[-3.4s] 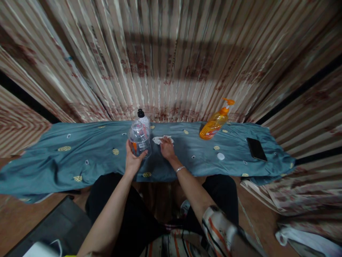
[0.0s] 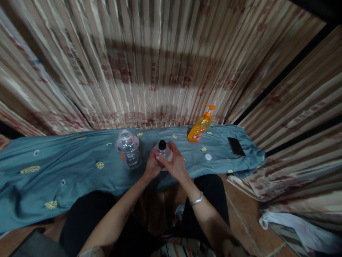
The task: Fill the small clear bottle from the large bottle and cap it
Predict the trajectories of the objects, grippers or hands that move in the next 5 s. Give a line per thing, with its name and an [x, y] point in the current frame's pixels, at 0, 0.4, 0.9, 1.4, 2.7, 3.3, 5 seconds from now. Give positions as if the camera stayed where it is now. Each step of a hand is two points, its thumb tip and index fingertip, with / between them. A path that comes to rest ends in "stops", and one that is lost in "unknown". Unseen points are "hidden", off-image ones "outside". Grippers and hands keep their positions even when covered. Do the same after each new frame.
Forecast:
black bottle cap: [162, 145] [163, 147] [163, 144] [164, 145] [165, 145] [164, 145] [196, 155]
right hand: [155, 156]/[164, 141] [155, 149]/[156, 144] [160, 149]/[167, 135] [161, 148]/[168, 137] [157, 149]/[159, 139] [156, 150]/[162, 139] [175, 165]/[181, 152]

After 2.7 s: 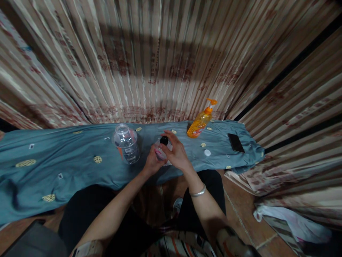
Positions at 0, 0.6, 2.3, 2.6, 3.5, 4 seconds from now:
black bottle cap: [164, 140] [163, 141] [195, 150] stops
right hand: [156, 144]/[159, 135] [155, 146]/[161, 134] [174, 161]/[180, 147] [159, 162]/[164, 147] [160, 154]/[165, 149] [161, 154]/[166, 149]

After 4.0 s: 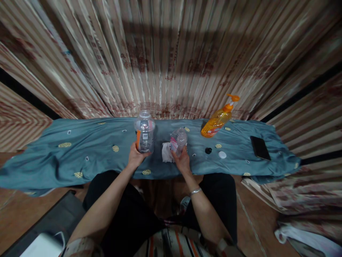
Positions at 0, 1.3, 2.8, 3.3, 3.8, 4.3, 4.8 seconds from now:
large clear bottle with silver label: [144, 133] [137, 130] [145, 159] [143, 160] [141, 159] [139, 159] hidden
left hand: [144, 143]/[141, 140] [127, 147]/[128, 136] [123, 173]/[128, 159] [120, 172]/[125, 159] unknown

